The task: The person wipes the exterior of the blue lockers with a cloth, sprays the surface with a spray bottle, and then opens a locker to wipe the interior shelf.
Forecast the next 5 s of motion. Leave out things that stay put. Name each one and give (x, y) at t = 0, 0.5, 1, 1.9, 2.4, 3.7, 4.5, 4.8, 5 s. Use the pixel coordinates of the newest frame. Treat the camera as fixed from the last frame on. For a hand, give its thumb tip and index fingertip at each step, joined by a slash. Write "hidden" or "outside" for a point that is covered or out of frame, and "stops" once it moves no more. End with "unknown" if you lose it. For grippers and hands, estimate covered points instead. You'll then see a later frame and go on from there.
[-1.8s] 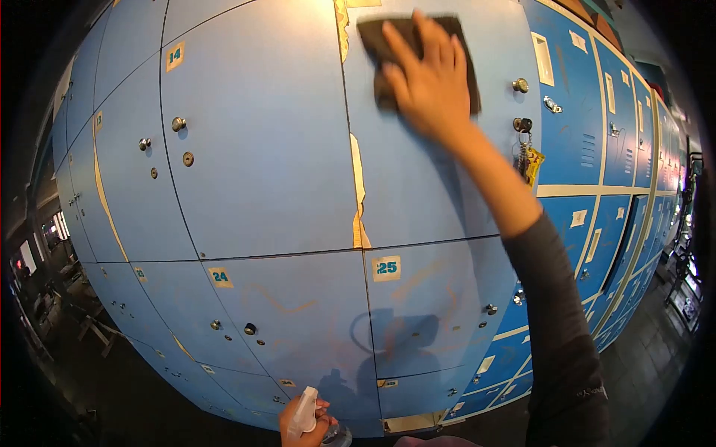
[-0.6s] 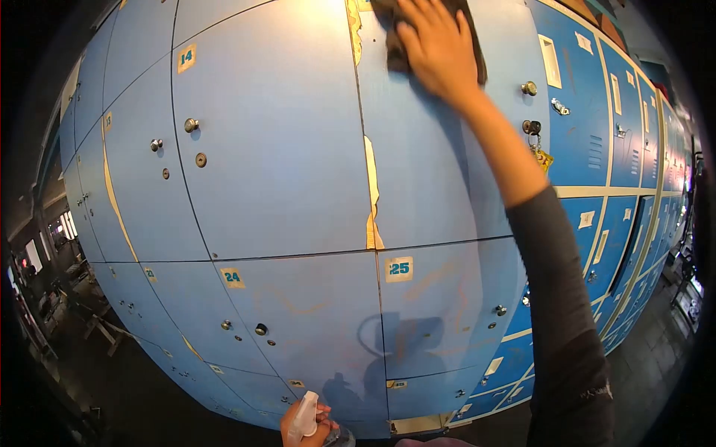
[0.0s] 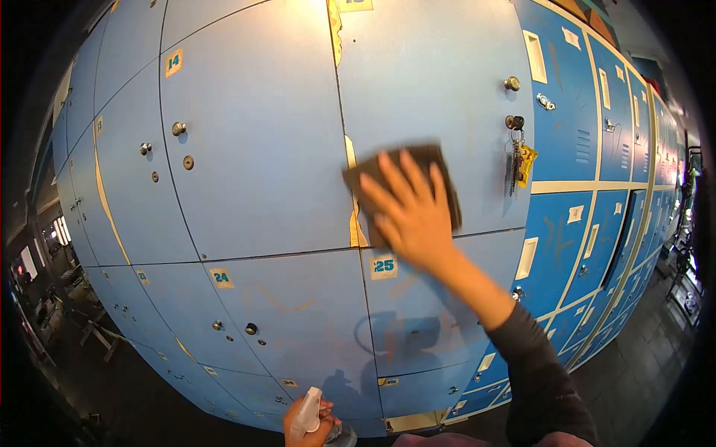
dark brown cleaning cloth: (405, 192) (443, 74) (466, 165) (468, 78) (460, 220) (416, 71) (396, 222) (376, 37) (374, 28)
clear spray bottle with white nozzle: (321, 421) (321, 421) (327, 419) (329, 419) (337, 417) (319, 416) (316, 415) (315, 416) (311, 418)
left hand: (328, 413)/(315, 388) (328, 413)/(316, 390) (333, 412)/(323, 388) (336, 412)/(328, 392) (347, 409)/(341, 391) (329, 408)/(319, 388) (324, 408)/(317, 388) (325, 409)/(312, 386) (322, 414)/(310, 392)
right hand: (378, 217)/(363, 179) (411, 69)/(412, 33) (437, 172)/(448, 131) (437, 69)/(448, 38) (431, 229)/(442, 190) (382, 70)/(383, 33) (373, 248)/(357, 213) (339, 27)/outside (335, 16)/outside

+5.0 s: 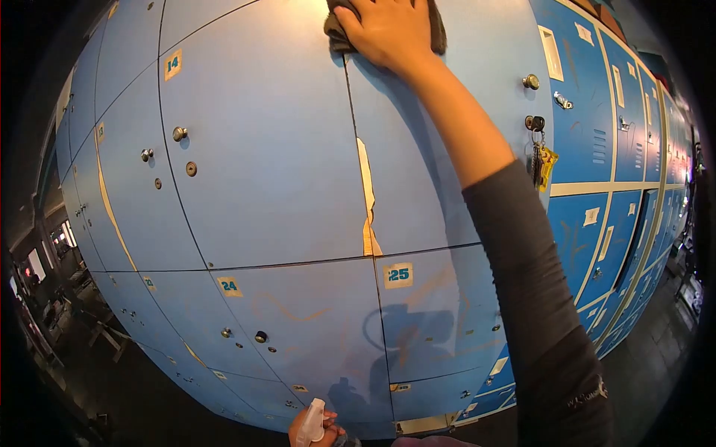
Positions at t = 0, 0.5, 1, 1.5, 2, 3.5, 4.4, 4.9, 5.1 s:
dark brown cleaning cloth: (385, 22) (454, 240) (466, 25) (480, 254) (457, 29) (458, 268) (494, 51) (500, 22) (476, 78)
clear spray bottle with white nozzle: (322, 428) (328, 426) (333, 426) (350, 422) (348, 423) (342, 432) (341, 426) (345, 425) (348, 425)
left hand: (333, 423)/(321, 402) (338, 419)/(330, 402) (343, 422)/(335, 400) (360, 416)/(357, 400) (361, 416)/(357, 402) (350, 424)/(344, 407) (354, 421)/(346, 402) (356, 419)/(349, 403) (360, 420)/(354, 401)
right hand: (342, 10)/outside (426, 256)/(427, 219) outside (452, 263)/(458, 227) (420, 9)/outside (429, 277)/(432, 243) (460, 38)/(481, 11) outside (434, 81)/(447, 39)

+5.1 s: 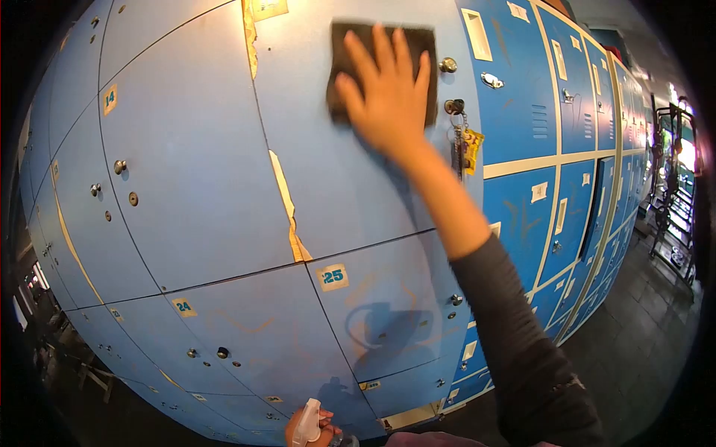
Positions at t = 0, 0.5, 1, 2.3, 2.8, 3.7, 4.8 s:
dark brown cleaning cloth: (383, 72) (450, 234) (450, 266) hidden outside (482, 417) (564, 334)
clear spray bottle with white nozzle: (318, 428) (319, 435) outside outside outside (391, 430) (581, 182)
left hand: (328, 422)/(319, 404) (327, 427)/(317, 408) (340, 445)/(336, 429) outside outside (412, 426)/(402, 406) (580, 157)/(575, 143)
right hand: (340, 82)/(350, 37) (423, 245)/(430, 208) (456, 276)/(454, 253) outside outside (503, 406)/(487, 400) (576, 316)/(562, 317)

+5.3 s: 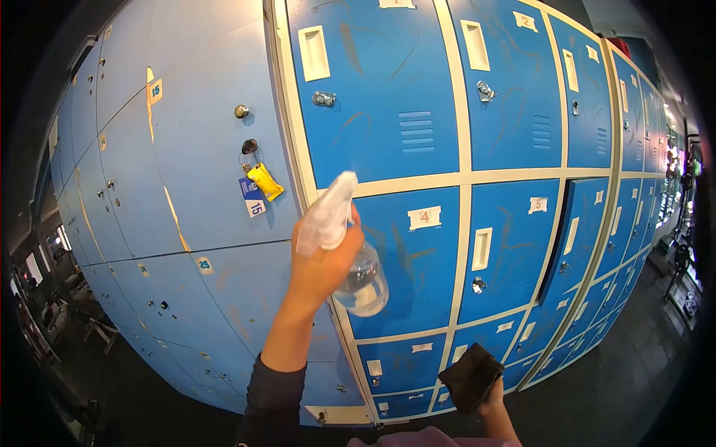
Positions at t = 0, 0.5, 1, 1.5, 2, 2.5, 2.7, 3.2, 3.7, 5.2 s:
dark brown cleaning cloth: (471, 377) (496, 158) (374, 66) (361, 39) (399, 97) (421, 89) (411, 188) (368, 25) (383, 164) (435, 29)
clear spray bottle with white nozzle: (347, 251) (322, 356) (281, 362) (292, 351) (306, 341) (324, 349) (327, 354) (321, 350) (303, 353) (313, 340)
left hand: (353, 227)/(351, 185) (327, 341)/(328, 318) (286, 356)/(279, 334) (305, 350)/(296, 329) (318, 336)/(316, 322) (336, 341)/(330, 325) (339, 343)/(331, 326) (334, 340)/(332, 339) (316, 349)/(313, 343) (328, 340)/(326, 335)
right hand: (496, 363)/(475, 357) (471, 176)/(508, 133) (358, 79)/(346, 52) (342, 46)/(331, 24) (386, 115)/(372, 83) (403, 100)/(398, 68) (402, 208)/(383, 179) (344, 25)/(337, 1) (369, 191)/(356, 158) (415, 27)/(421, 2)

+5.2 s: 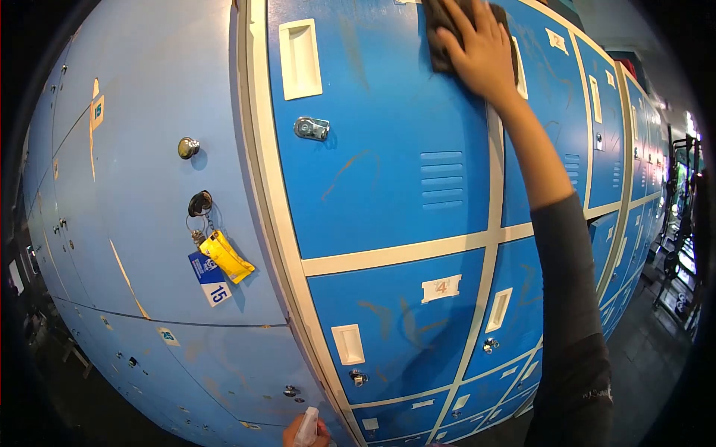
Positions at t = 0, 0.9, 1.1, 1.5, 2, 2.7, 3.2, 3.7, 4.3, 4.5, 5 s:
dark brown cleaning cloth: (470, 38) (449, 51) (457, 16) (410, 253) (378, 14) (391, 237) (332, 5) (385, 201) (340, 45) (341, 55) (372, 95)
clear spray bottle with white nozzle: (308, 430) (318, 428) (316, 428) (319, 428) (316, 428) (309, 436) (302, 434) (306, 436) (304, 440) (304, 440) (297, 445)
left hand: (326, 430)/(321, 421) (334, 426)/(329, 417) (333, 425)/(328, 411) (336, 422)/(331, 409) (330, 424)/(327, 421) (327, 432)/(323, 430) (315, 426)/(315, 430) (322, 432)/(319, 429) (320, 431)/(316, 432) (319, 432)/(317, 432) (313, 439)/(310, 437)
right hand: (444, 32)/outside (429, 58)/(429, 19) (427, 1)/outside (402, 294)/(372, 266) (338, 1)/outside (388, 273)/(351, 248) outside (369, 236)/(350, 190) (314, 55)/(302, 25) (312, 68)/(302, 41) (353, 116)/(340, 74)

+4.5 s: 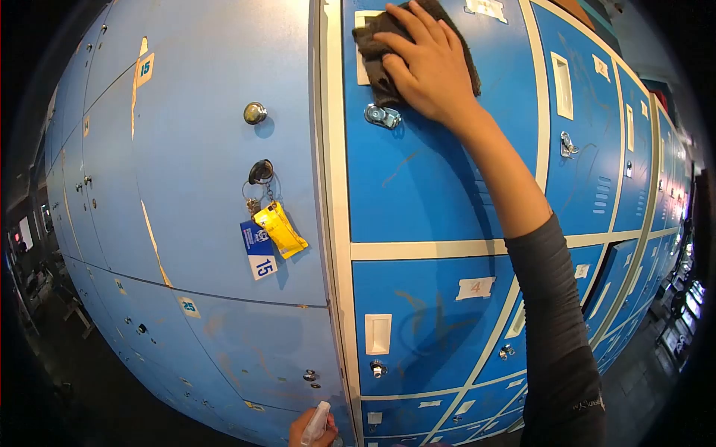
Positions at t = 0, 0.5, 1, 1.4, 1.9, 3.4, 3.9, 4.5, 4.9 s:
dark brown cleaning cloth: (416, 51) (444, 94) (443, 31) (456, 256) (519, 41) (469, 84) (410, 254) (400, 280) (471, 108)
clear spray bottle with white nozzle: (318, 427) (309, 431) (309, 429) (320, 426) (323, 422) (332, 418) (334, 419) (336, 426) (330, 425)
left hand: (335, 419)/(331, 419) (327, 426)/(324, 424) (325, 422)/(323, 426) (337, 427)/(333, 420) (341, 419)/(336, 413) (353, 411)/(347, 411) (349, 417)/(350, 398) (352, 425)/(349, 413) (348, 419)/(345, 421)
right hand: (388, 58)/(379, 31) (423, 111)/(416, 69) (416, 21)/outside (439, 284)/(423, 251) (500, 26)/outside (447, 101)/(431, 53) (407, 290)/(368, 265) (390, 310)/(362, 278) (449, 122)/(440, 73)

